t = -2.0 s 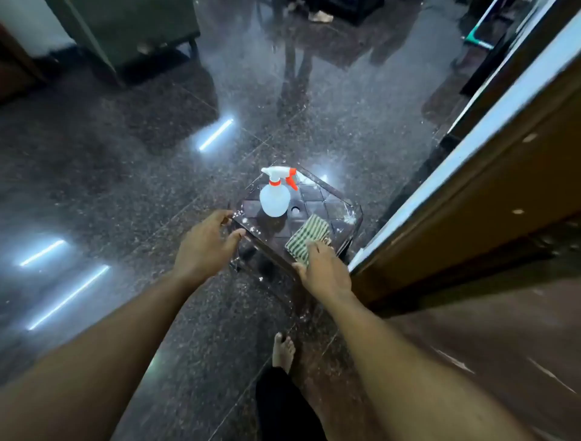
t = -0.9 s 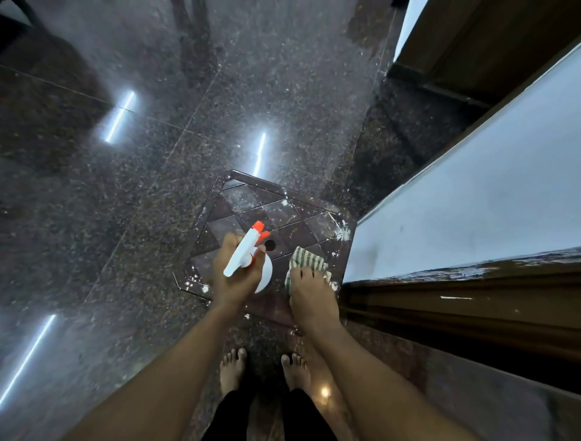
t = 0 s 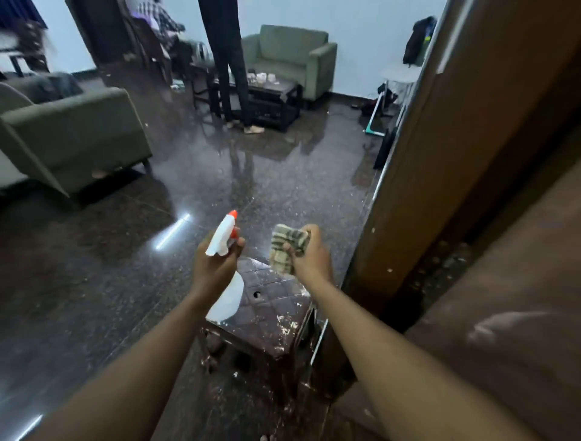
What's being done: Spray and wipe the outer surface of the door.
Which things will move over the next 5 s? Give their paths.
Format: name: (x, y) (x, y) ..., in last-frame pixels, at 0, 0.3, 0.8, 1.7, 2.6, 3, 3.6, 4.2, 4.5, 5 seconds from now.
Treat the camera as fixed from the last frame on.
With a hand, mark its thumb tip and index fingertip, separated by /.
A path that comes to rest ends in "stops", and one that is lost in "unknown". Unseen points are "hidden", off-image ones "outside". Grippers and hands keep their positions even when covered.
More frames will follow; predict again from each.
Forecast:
white spray bottle with red nozzle: (223, 273) (234, 307) outside hidden hidden hidden hidden hidden hidden hidden
green and white striped cloth: (287, 248) (323, 218) outside hidden hidden hidden hidden hidden hidden hidden
left hand: (243, 240)/(237, 229) (254, 247)/(252, 238) outside unknown
right hand: (291, 247)/(299, 234) (336, 237)/(332, 208) unknown

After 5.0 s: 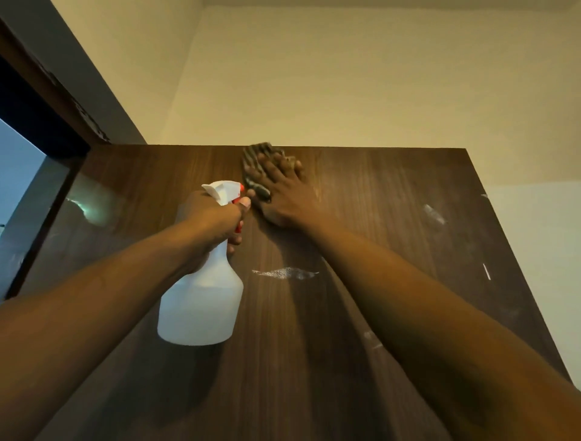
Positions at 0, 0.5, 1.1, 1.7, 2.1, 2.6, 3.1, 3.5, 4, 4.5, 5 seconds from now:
white spray bottle with red nozzle: (207, 275) (258, 272) (348, 279) (397, 292) (410, 319) (432, 376) (392, 392) (378, 395) (307, 414) (232, 409) (174, 429)
green and white striped cloth: (267, 169) (323, 156) (380, 170) (441, 179) (463, 159) (481, 208) (459, 217) (486, 257) (431, 276) (364, 288) (305, 292)
left hand: (248, 195)/(238, 207) (298, 198)/(285, 205) (394, 196)/(362, 193) (445, 199)/(402, 195) (453, 224)/(412, 219) (461, 267)/(435, 272) (416, 281)/(403, 296) (412, 288)/(372, 280) (340, 288)/(325, 293) (270, 291)/(258, 301) (221, 302)/(215, 315)
right hand: (252, 191)/(252, 162) (307, 175)/(313, 145) (368, 190)/(366, 161) (424, 199)/(423, 170) (438, 175)/(446, 149) (452, 229)/(461, 198) (432, 242)/(451, 206) (464, 281)/(475, 241) (421, 304)/(421, 261) (361, 319)/(362, 271) (300, 325)/(304, 276)

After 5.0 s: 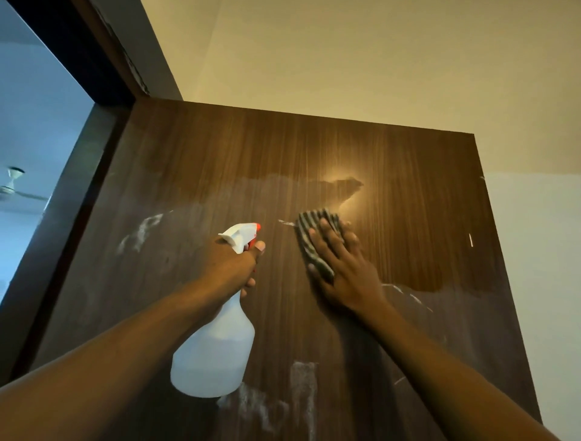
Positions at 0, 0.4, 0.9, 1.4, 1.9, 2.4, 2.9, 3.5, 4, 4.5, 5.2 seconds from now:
white spray bottle with red nozzle: (221, 321) (203, 319) (156, 314) (114, 320) (54, 325) (9, 332) outside outside outside outside (117, 398)
green and white striped cloth: (320, 240) (302, 189) (311, 180) (283, 190) (241, 196) (190, 210) (136, 214) (120, 253) (95, 315) (145, 303) (250, 311)
left hand: (259, 237)/(249, 248) (243, 234)/(232, 238) (201, 228)/(193, 230) (164, 235)/(160, 243) (107, 236)/(106, 246) (67, 240)/(66, 254) (23, 251)/(22, 265) (5, 269)/(21, 261) (42, 286)/(42, 291) (72, 287)/(74, 294) (168, 301)/(165, 301)
right hand: (314, 265)/(320, 228) (284, 209)/(298, 179) (287, 196)/(306, 171) (264, 207)/(282, 179) (226, 216)/(241, 185) (175, 233)/(190, 199) (119, 237)/(138, 202) (110, 281)/(115, 240) (70, 353)/(73, 311) (128, 339)/(136, 293) (233, 346)/(243, 300)

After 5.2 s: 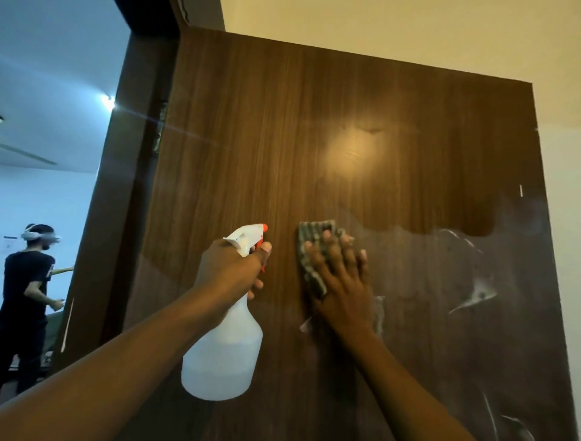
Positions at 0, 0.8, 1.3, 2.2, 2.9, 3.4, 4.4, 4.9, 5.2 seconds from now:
white spray bottle with red nozzle: (229, 322) (319, 331) (358, 336) (437, 337) (484, 366) (508, 430) outside outside outside
green and white striped cloth: (322, 253) (386, 217) (450, 231) (490, 281) (561, 254) (555, 327) (512, 366) (489, 386) (449, 312)
left hand: (264, 240)/(251, 242) (348, 252)/(330, 256) (386, 257)/(366, 259) (464, 264)/(439, 266) (504, 286)/(470, 283) (514, 335)/(478, 333) unknown
right hand: (308, 283)/(316, 242) (364, 237)/(379, 205) (426, 247)/(443, 219) (478, 302)/(481, 269) (542, 271)/(553, 243) (540, 348)/(549, 315) unknown

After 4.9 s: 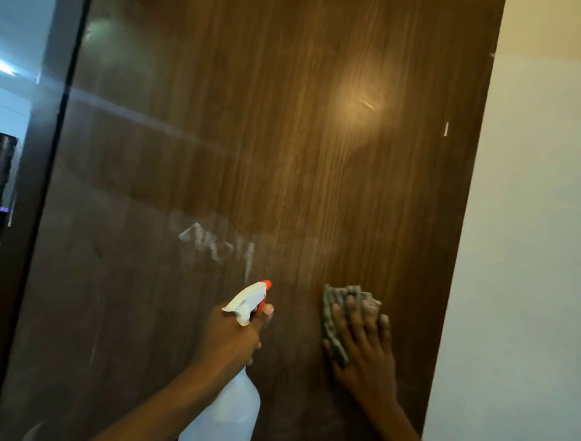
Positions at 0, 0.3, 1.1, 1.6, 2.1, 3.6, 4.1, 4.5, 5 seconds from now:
white spray bottle with red nozzle: (229, 379) (186, 364) (121, 326) (102, 317) (70, 310) outside outside outside outside
green and white striped cloth: (349, 318) (319, 243) (261, 293) (218, 266) (178, 248) (104, 173) (80, 146) (54, 253) (52, 289)
left hand: (267, 304)/(259, 304) (228, 284)/(221, 285) (163, 254)/(166, 257) (141, 251)/(146, 253) (113, 239)/(118, 242) outside/(1, 218) outside outside outside
right hand: (327, 342)/(338, 305) (292, 260)/(314, 229) (245, 316)/(255, 280) (202, 290)/(213, 255) (163, 272)/(174, 236) (79, 193)/(101, 162) (58, 167)/(76, 139) (49, 279)/(42, 245) (39, 313)/(40, 277)

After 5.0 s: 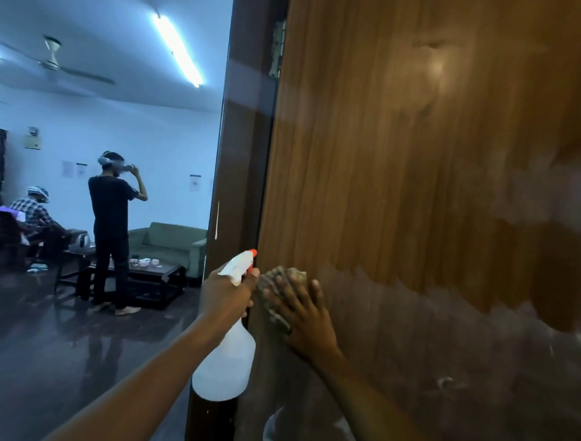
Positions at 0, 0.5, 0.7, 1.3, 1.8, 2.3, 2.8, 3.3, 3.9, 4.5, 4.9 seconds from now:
white spray bottle with red nozzle: (228, 335) (250, 338) (262, 339) (304, 350) (371, 380) (402, 391) (428, 406) (478, 397) (539, 424) outside outside
green and white striped cloth: (282, 294) (294, 293) (354, 273) (399, 278) (454, 281) (493, 314) (527, 343) outside outside (577, 377) (576, 370)
left hand: (255, 268)/(256, 256) (275, 276)/(265, 270) (289, 279)/(277, 274) (328, 290)/(314, 288) (392, 315)/(374, 313) (422, 329)/(404, 323) (450, 346)/(427, 340) (495, 337)/(470, 334) (552, 361)/(520, 354) (573, 426)/(541, 417) (555, 435)/(533, 435)
right hand: (276, 316)/(272, 284) (286, 317)/(282, 286) (332, 290)/(347, 262) (373, 292)/(393, 267) (423, 295)/(450, 270) (459, 326)/(490, 303) (494, 350)/(527, 331) (548, 332)/outside outside (552, 400)/(566, 365) (548, 389)/(564, 358)

